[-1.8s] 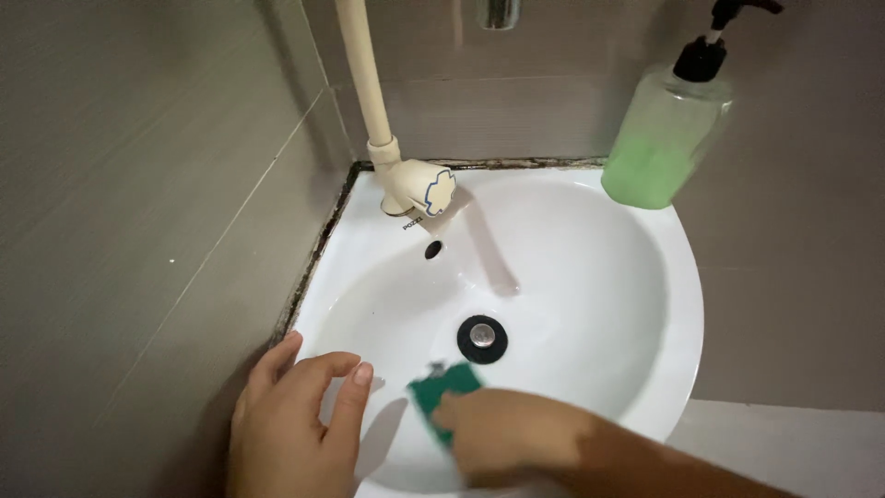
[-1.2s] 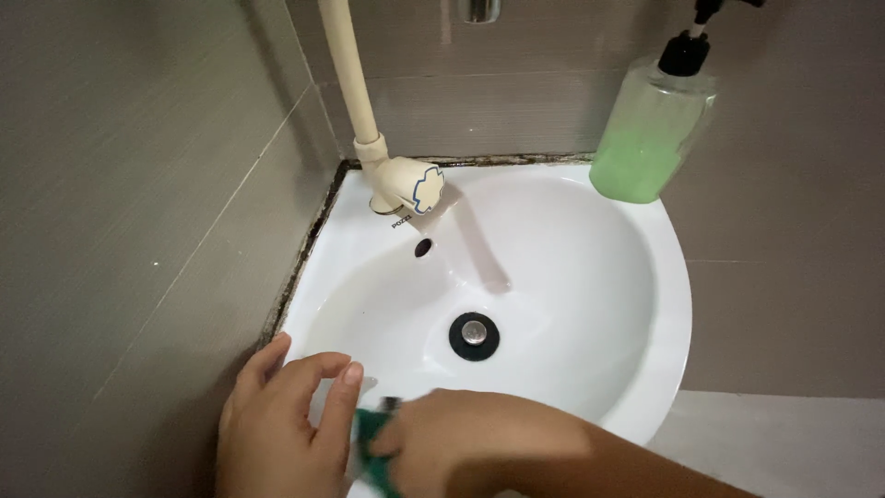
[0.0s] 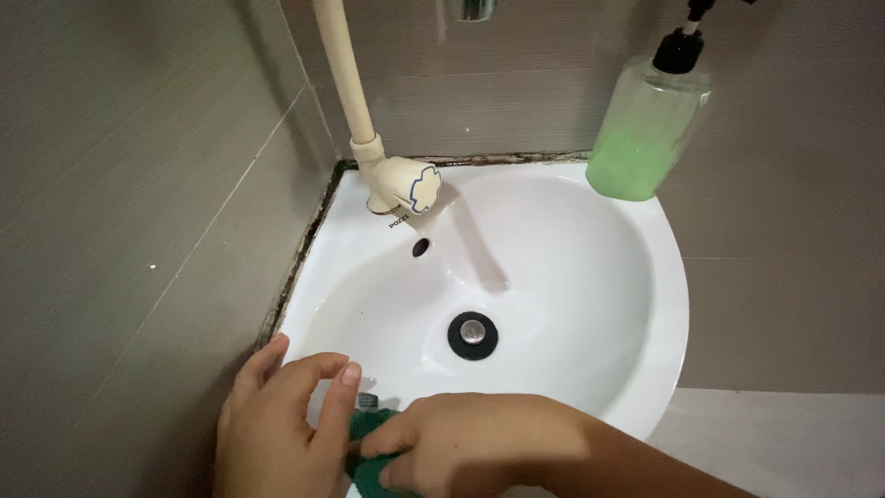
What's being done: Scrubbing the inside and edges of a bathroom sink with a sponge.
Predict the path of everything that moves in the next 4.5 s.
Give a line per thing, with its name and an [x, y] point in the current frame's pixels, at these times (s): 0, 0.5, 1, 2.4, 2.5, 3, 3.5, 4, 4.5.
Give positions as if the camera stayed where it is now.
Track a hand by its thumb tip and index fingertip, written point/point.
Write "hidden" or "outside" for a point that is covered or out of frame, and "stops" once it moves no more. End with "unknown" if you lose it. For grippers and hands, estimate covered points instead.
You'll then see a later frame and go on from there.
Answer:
green scouring sponge: [379, 452] [455, 420] [486, 391] [567, 347] [599, 319] [541, 323] [511, 264] [580, 225] [535, 215]
right hand: [423, 494]/[393, 486] [481, 467]/[467, 463] [498, 423]/[477, 410] [609, 400]/[587, 402] [640, 382]/[600, 383] [566, 379]/[544, 364] [546, 321]/[519, 267] [617, 279]/[579, 250] [547, 268]/[526, 226]

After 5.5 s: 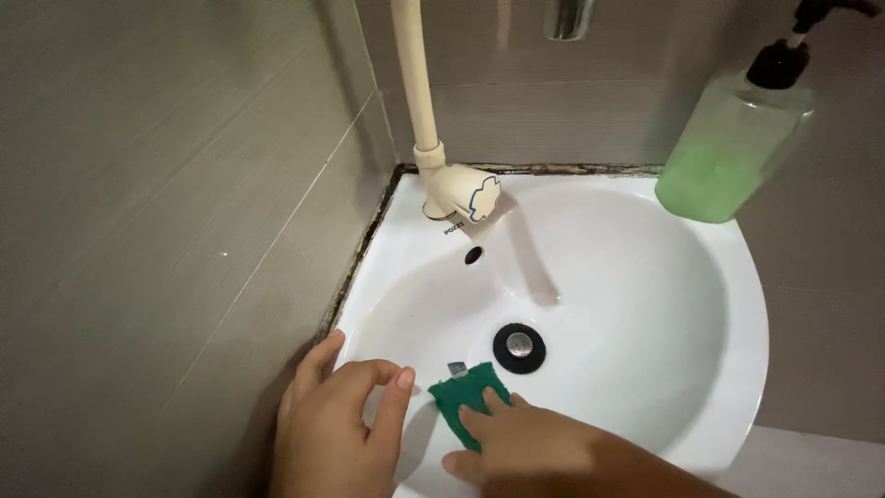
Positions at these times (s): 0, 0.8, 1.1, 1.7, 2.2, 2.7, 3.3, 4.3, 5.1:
green scouring sponge: [474, 404] [467, 474] [503, 413] [510, 442] [625, 440] [555, 427] [551, 397] [616, 361] [529, 208]
right hand: [475, 491]/[453, 464] [492, 466]/[499, 486] [522, 455]/[527, 446] [532, 441]/[519, 443] [598, 412]/[612, 413] [568, 427]/[570, 415] [569, 441]/[551, 410] [622, 420]/[633, 394] [466, 248]/[520, 204]

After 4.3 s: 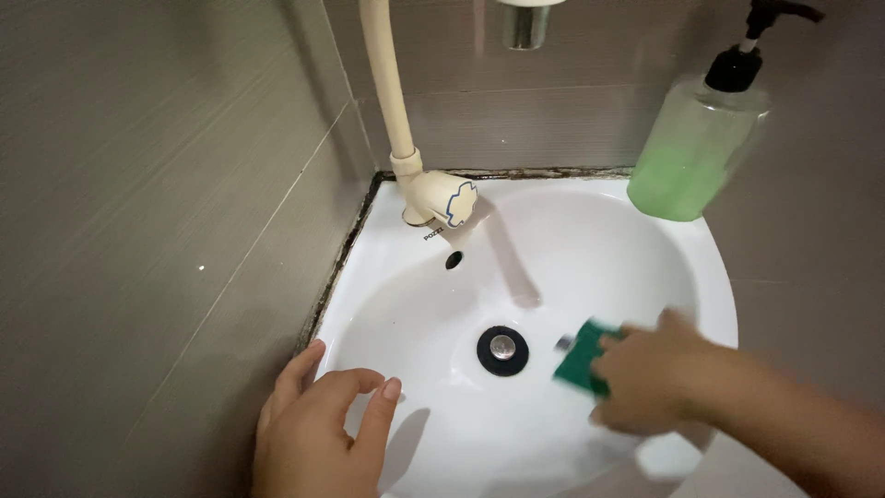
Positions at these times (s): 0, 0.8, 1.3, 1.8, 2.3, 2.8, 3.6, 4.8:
green scouring sponge: [592, 360] [505, 213] [410, 264] [484, 210] [389, 271] [498, 217] [455, 185] [491, 196]
left hand: [392, 387]/[377, 391] [393, 384]/[373, 385] [390, 381]/[371, 373] [391, 381]/[372, 380] [397, 381]/[373, 377] [392, 388]/[372, 388] stops
right hand: [598, 418]/[610, 391] [443, 255]/[496, 209] [403, 351]/[400, 264] [475, 278]/[473, 197] [410, 359]/[376, 266] [494, 306]/[479, 209] [485, 249]/[448, 208] [520, 242]/[483, 201]

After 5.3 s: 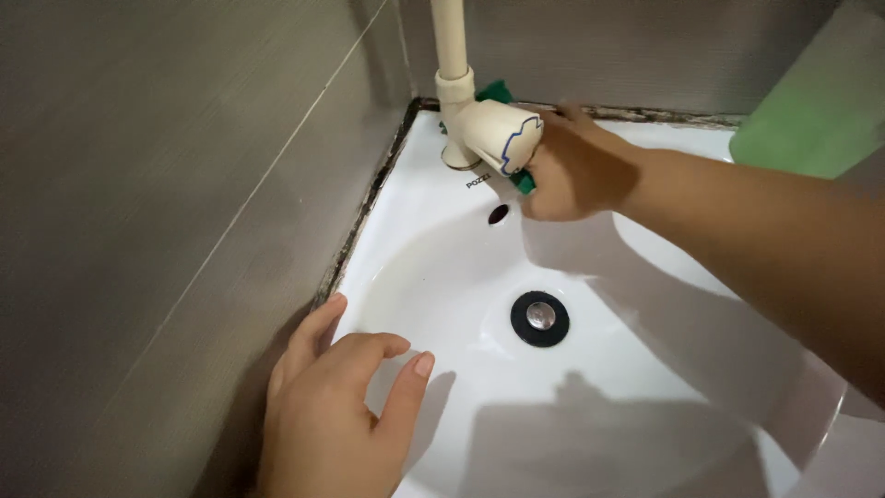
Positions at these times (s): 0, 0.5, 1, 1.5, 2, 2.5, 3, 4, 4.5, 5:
green scouring sponge: [506, 131] [579, 139] [517, 136] [570, 142] [529, 137] [573, 135] [567, 137] [588, 128] [567, 146] [698, 221]
right hand: [529, 202]/[495, 155] [594, 200]/[564, 124] [526, 195]/[501, 169] [589, 217]/[540, 122] [542, 196]/[514, 156] [576, 210]/[553, 125] [580, 205]/[553, 118] [578, 217]/[577, 113] [559, 225]/[551, 123] [657, 324]/[691, 249]

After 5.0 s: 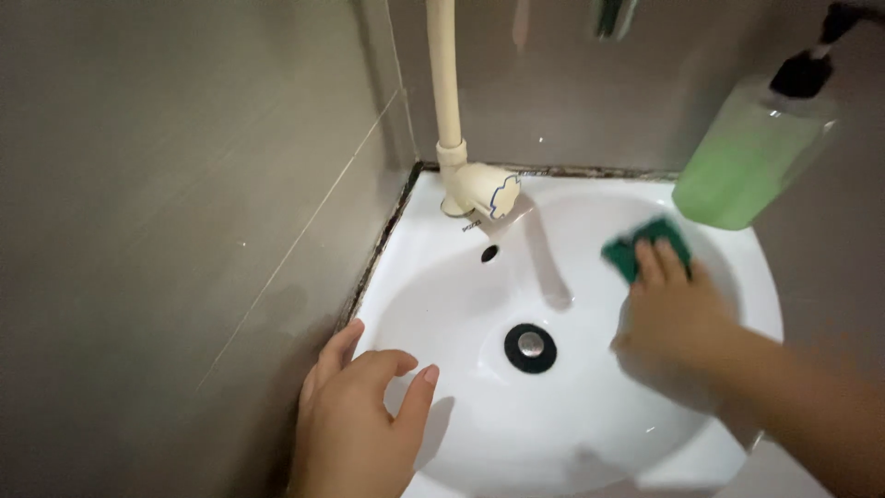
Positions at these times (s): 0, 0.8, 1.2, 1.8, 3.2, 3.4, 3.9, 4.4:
green scouring sponge: [649, 253] [512, 446] [475, 361] [494, 400] [678, 337] [650, 289] [616, 401] [667, 406]
left hand: [430, 375]/[409, 371] [419, 370]/[400, 366] [404, 361]/[392, 333] [399, 378]/[389, 334] [676, 362]/[682, 334] [656, 327]/[657, 293] [624, 371]/[635, 385] [635, 412]/[652, 422]
right hand: [624, 340]/[647, 276] [531, 453]/[522, 458] [480, 414]/[459, 357] [532, 446]/[486, 410] [745, 243]/[778, 222] [725, 234]/[768, 212] [739, 341]/[737, 340] [714, 360]/[712, 359]

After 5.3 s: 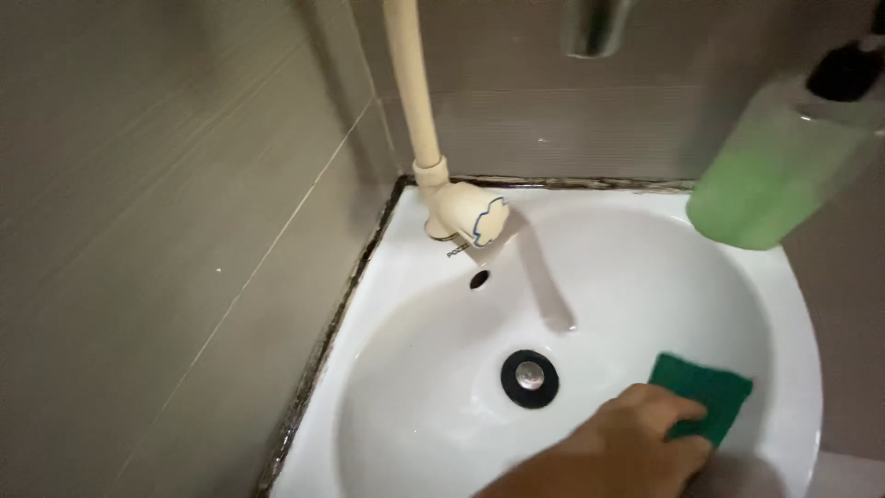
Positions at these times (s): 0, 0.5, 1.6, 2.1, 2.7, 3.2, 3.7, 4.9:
green scouring sponge: [696, 404] [737, 398] outside outside outside [524, 483] outside outside
left hand: [709, 454]/[700, 412] [779, 472]/[735, 419] outside outside outside outside outside outside
right hand: [803, 414]/[798, 414] outside/[861, 376] [745, 287]/[816, 269] [720, 297]/[780, 282] [718, 295]/[805, 261] [718, 298]/[798, 272] stops

